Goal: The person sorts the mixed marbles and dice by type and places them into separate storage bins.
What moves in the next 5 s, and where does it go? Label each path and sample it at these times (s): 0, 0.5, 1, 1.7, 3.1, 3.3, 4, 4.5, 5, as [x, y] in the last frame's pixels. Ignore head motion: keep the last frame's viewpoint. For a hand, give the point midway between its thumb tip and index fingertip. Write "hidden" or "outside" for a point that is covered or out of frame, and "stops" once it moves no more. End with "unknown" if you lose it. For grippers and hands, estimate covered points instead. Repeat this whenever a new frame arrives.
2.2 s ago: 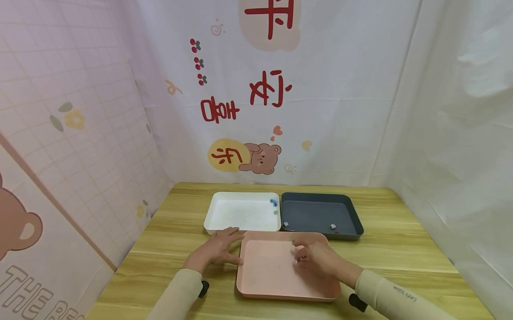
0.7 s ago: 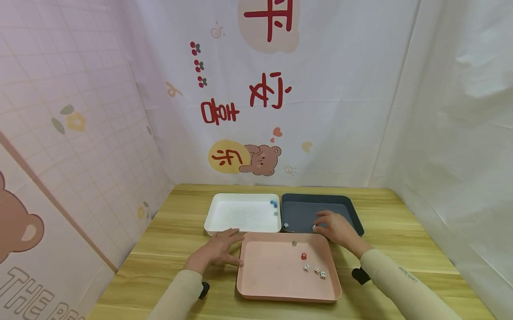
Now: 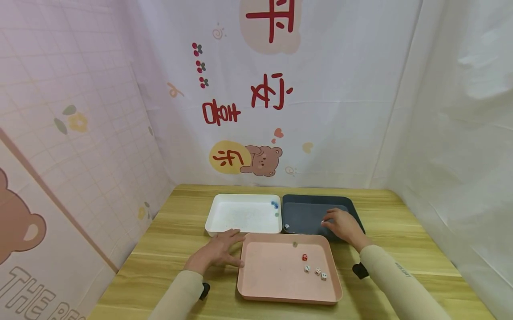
white die: [323, 222] [315, 228] [306, 233] stops
red die: [305, 257] [305, 257] [305, 257] [305, 257] [305, 257] [306, 257] [303, 252] [306, 243] [311, 233]
right hand: [324, 225] [325, 223] [323, 225] [310, 234] [305, 260] [306, 261] [302, 254] [304, 245] [310, 238]

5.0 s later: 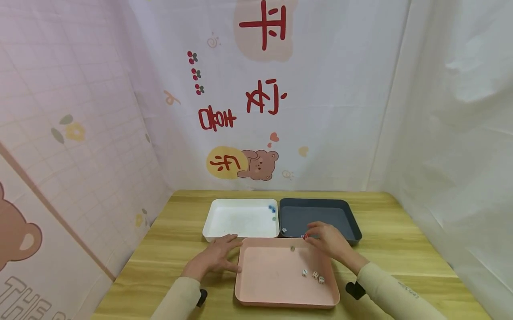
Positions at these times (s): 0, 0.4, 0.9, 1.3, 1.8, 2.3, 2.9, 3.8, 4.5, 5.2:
red die: [306, 236] [318, 225] [326, 217] [321, 217] [304, 234] stops
right hand: [306, 241] [317, 230] [326, 221] [324, 220] [320, 216] [322, 219] [315, 222] [300, 253] [302, 273] [302, 277]

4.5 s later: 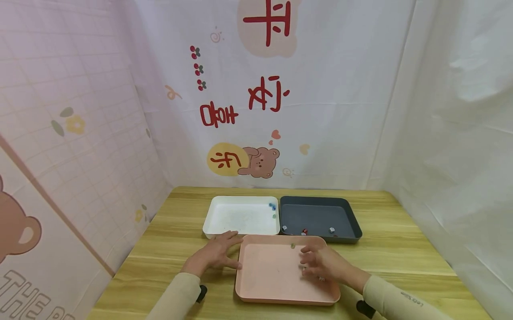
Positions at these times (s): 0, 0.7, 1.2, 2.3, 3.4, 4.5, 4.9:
white die: [305, 269] [303, 268] [301, 264] [303, 253] [319, 231] [312, 231] [312, 231]
right hand: [302, 270] [303, 274] [301, 267] [303, 256] [320, 233] [334, 222] [342, 229]

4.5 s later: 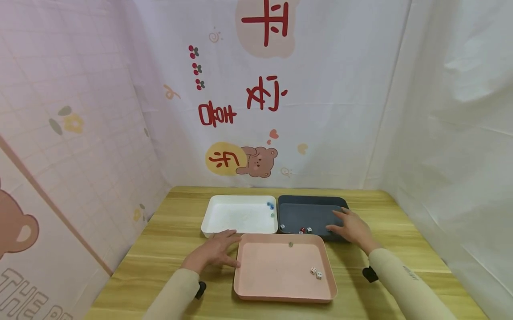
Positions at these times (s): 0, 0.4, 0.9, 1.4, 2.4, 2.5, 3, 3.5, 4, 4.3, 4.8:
green glass marble: [290, 244] [290, 244] [290, 244] [290, 244] [291, 242] [292, 242] [291, 241] [284, 236] [271, 221] [264, 214] [261, 214]
left hand: [241, 253] [242, 248] [255, 241] [273, 242] [291, 247] [292, 246] [290, 247] [285, 241] [272, 225] [263, 217] [261, 218]
right hand: [331, 221] [340, 227] stops

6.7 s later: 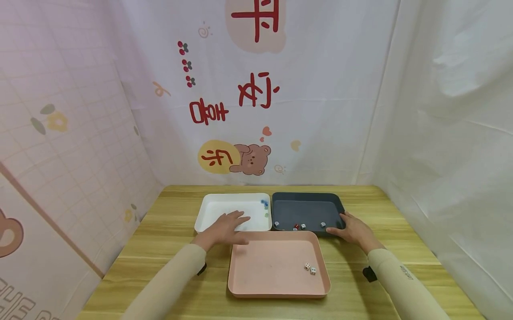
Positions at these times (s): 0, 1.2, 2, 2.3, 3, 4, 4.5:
left hand: [249, 231] [233, 253] stops

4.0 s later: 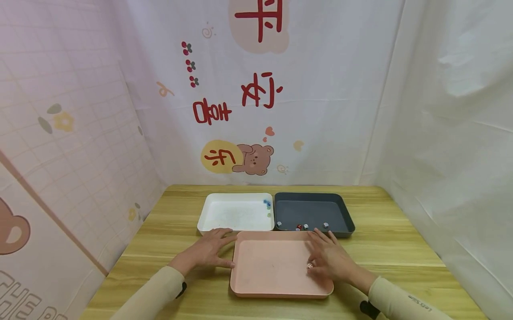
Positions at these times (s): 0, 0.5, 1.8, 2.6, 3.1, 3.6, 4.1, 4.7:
white die: [310, 266] [309, 264] [317, 235] [335, 221] [332, 224] stops
right hand: [311, 271] [310, 269] [319, 239] [337, 223] [336, 219] [330, 223] [319, 231] [311, 247]

